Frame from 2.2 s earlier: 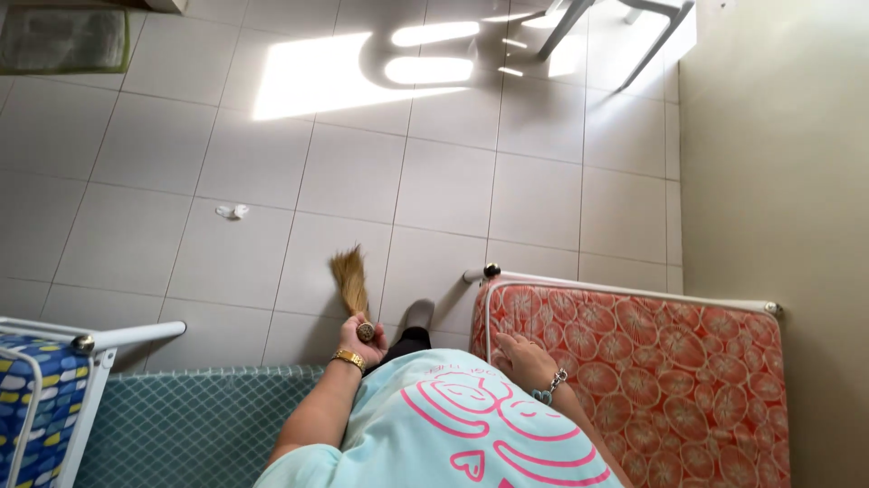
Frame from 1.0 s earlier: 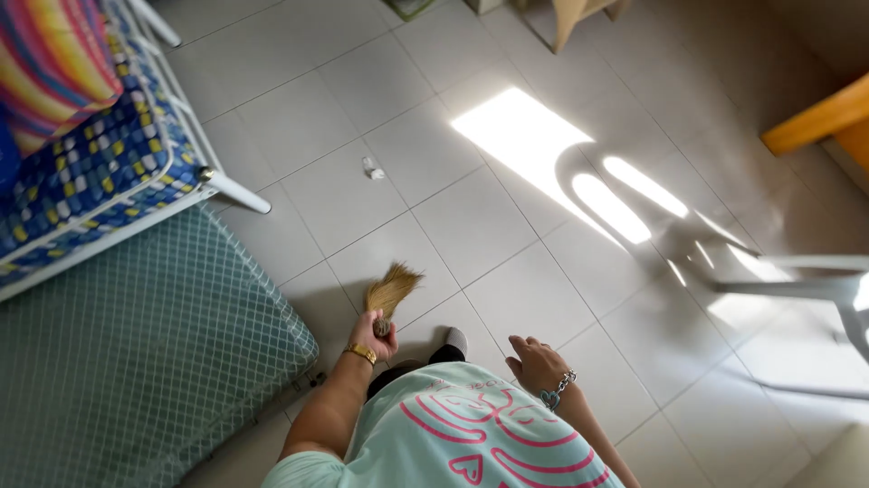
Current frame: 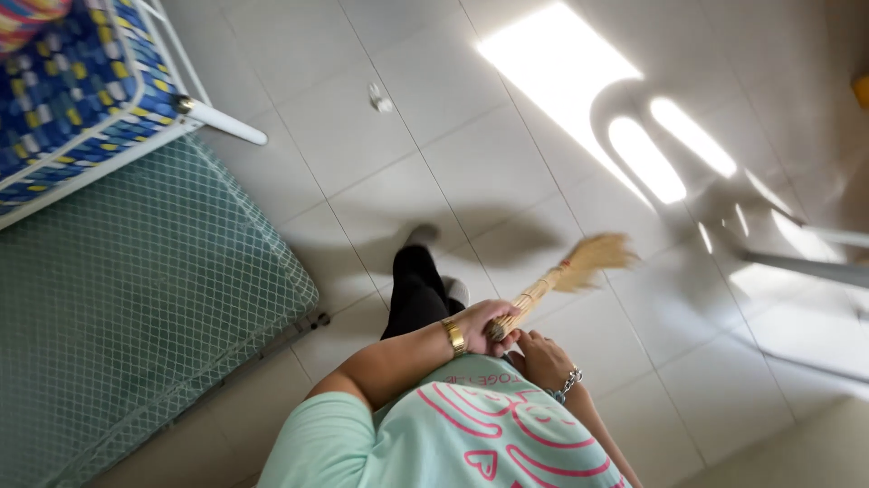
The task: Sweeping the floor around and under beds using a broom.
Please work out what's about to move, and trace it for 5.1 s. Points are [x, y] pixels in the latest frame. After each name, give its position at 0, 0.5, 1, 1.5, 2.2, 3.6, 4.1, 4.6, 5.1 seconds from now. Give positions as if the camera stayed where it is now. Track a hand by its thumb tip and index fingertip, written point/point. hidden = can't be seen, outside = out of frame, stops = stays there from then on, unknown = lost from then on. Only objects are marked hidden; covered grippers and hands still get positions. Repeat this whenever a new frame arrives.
straw hand broom: [550, 282] [427, 156] [434, 66] [598, 263] [741, 384] outside outside outside outside
left hand: [518, 311]/[515, 325] [386, 157]/[398, 164] [459, 184]/[454, 188] [554, 273]/[545, 284] [700, 396]/[692, 397] outside outside outside outside
right hand: [513, 355]/[513, 335] [491, 322]/[499, 304] [484, 310]/[497, 298] [535, 357]/[554, 348] [621, 452]/[626, 455] outside outside outside outside

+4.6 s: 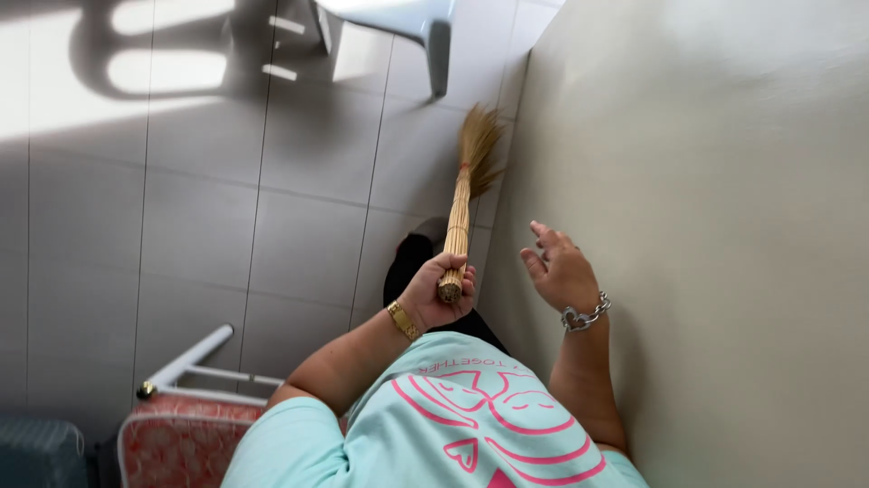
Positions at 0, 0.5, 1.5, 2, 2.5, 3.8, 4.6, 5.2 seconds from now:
straw hand broom: [462, 197] [491, 215] [441, 208] [110, 165] [236, 65] outside outside outside
left hand: [463, 258]/[464, 269] [505, 285]/[498, 289] [447, 254]/[447, 261] [194, 179]/[207, 189] [270, 137]/[281, 148] outside outside outside
right hand: [525, 252]/[537, 224] [516, 271]/[524, 243] [438, 312]/[431, 286] [336, 263]/[329, 235] [262, 180]/[257, 157] outside outside outside

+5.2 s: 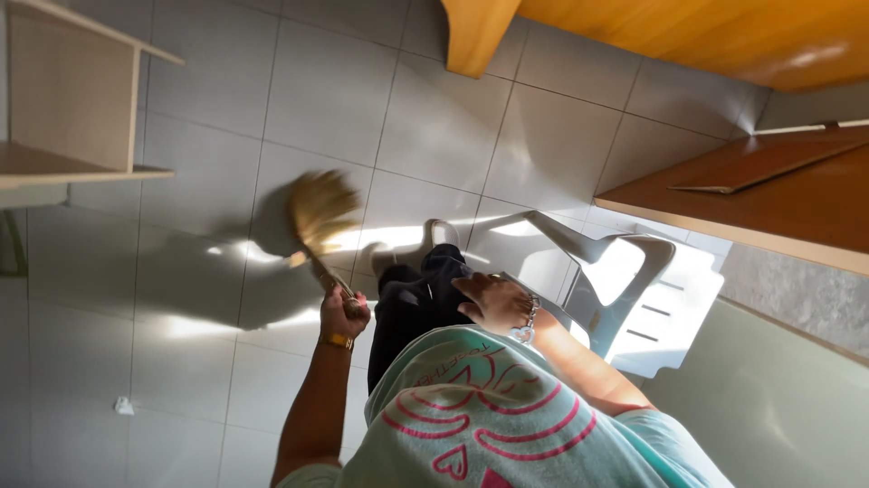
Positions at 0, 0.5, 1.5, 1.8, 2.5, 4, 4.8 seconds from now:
straw hand broom: [316, 258] [445, 152] [741, 124] [681, 84] [531, 104] outside [196, 7]
left hand: [338, 281]/[351, 285] [395, 221]/[407, 242] [558, 153]/[565, 141] [546, 109]/[551, 92] [480, 146]/[480, 124] [333, 142]/[326, 142] [297, 128]/[296, 135]
right hand: [461, 304]/[457, 275] [449, 256]/[448, 232] [697, 143]/[687, 144] [618, 139]/[634, 141] [535, 182]/[539, 176] outside [286, 38]/[266, 6]

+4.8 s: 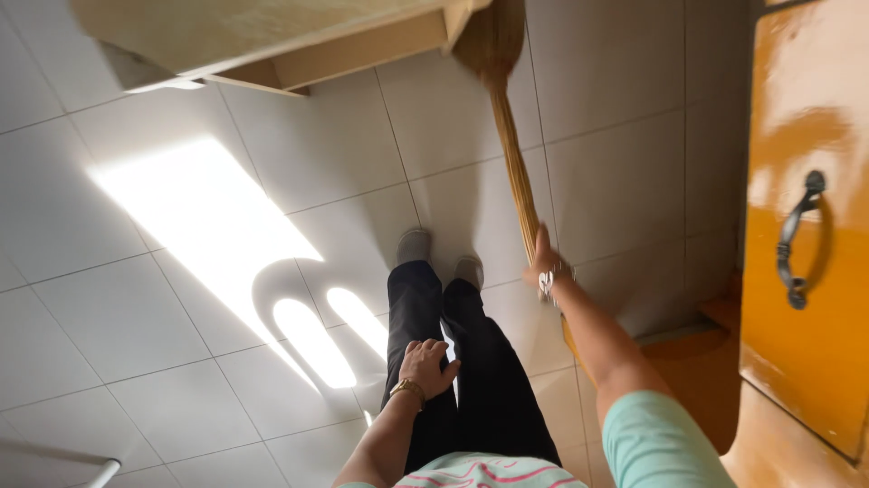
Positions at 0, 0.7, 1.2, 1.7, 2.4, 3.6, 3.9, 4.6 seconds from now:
straw hand broom: [509, 136] [417, 256] [269, 276] outside outside outside outside hidden
left hand: [457, 363]/[447, 347] [488, 359]/[519, 374] [265, 317]/[281, 315] [150, 344]/[155, 343] outside/[1, 279] outside outside unknown
right hand: [531, 270]/[548, 220] [501, 392]/[494, 342] [432, 424]/[433, 379] [283, 432]/[290, 385] [155, 277]/[156, 226] outside outside unknown

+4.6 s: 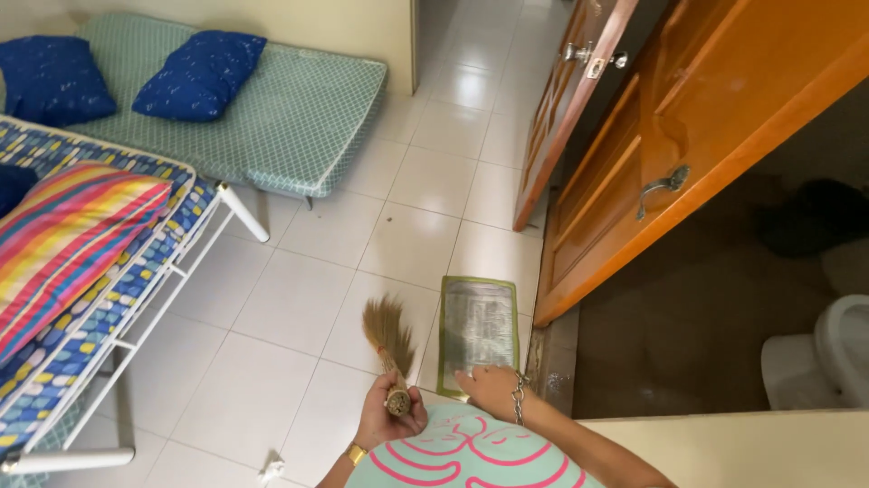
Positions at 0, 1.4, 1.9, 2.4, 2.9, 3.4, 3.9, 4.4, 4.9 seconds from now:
straw hand broom: [391, 357] [379, 396] outside outside outside [254, 416] outside [252, 376] [101, 457]
left hand: [393, 372]/[406, 383] [380, 414]/[393, 427] outside outside outside outside outside [280, 398]/[293, 397] outside
right hand: [472, 402]/[458, 373] [477, 439]/[466, 411] outside outside [406, 481]/[380, 468] [393, 433]/[373, 419] [378, 428]/[359, 414] [338, 432]/[319, 414] [271, 440]/[258, 419]

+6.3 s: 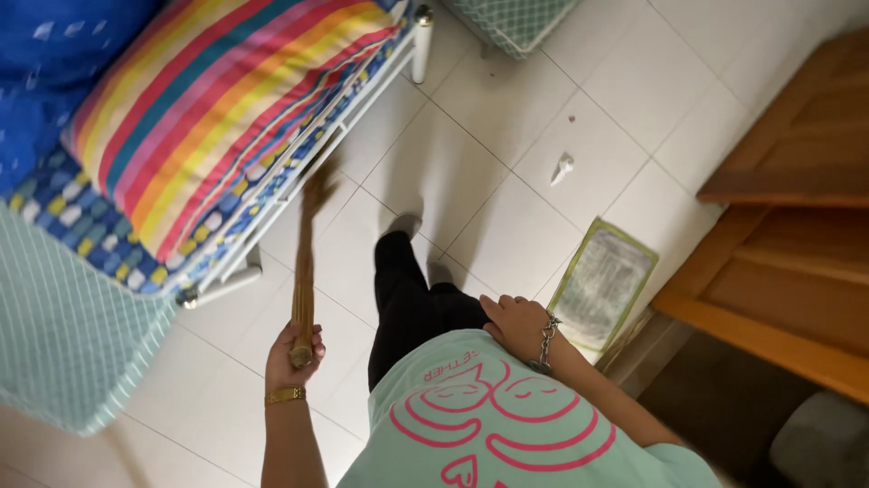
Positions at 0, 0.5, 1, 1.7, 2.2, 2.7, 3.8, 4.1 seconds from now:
straw hand broom: [306, 251] [421, 172] [477, 93] [648, 101] outside [753, 67] [743, 24] [743, 77]
left hand: [296, 322]/[309, 312] [444, 226]/[443, 231] [398, 185]/[400, 187] [633, 120]/[632, 131] [685, 54]/[690, 61] [637, 59]/[639, 75] [678, 65]/[670, 66] [651, 112]/[642, 112]
right hand: [488, 326]/[483, 299] [472, 309]/[480, 279] [502, 289]/[513, 266] [661, 255]/[668, 236] [667, 185]/[679, 174] [599, 154]/[616, 158] [521, 188]/[529, 198] [525, 192]/[536, 201]

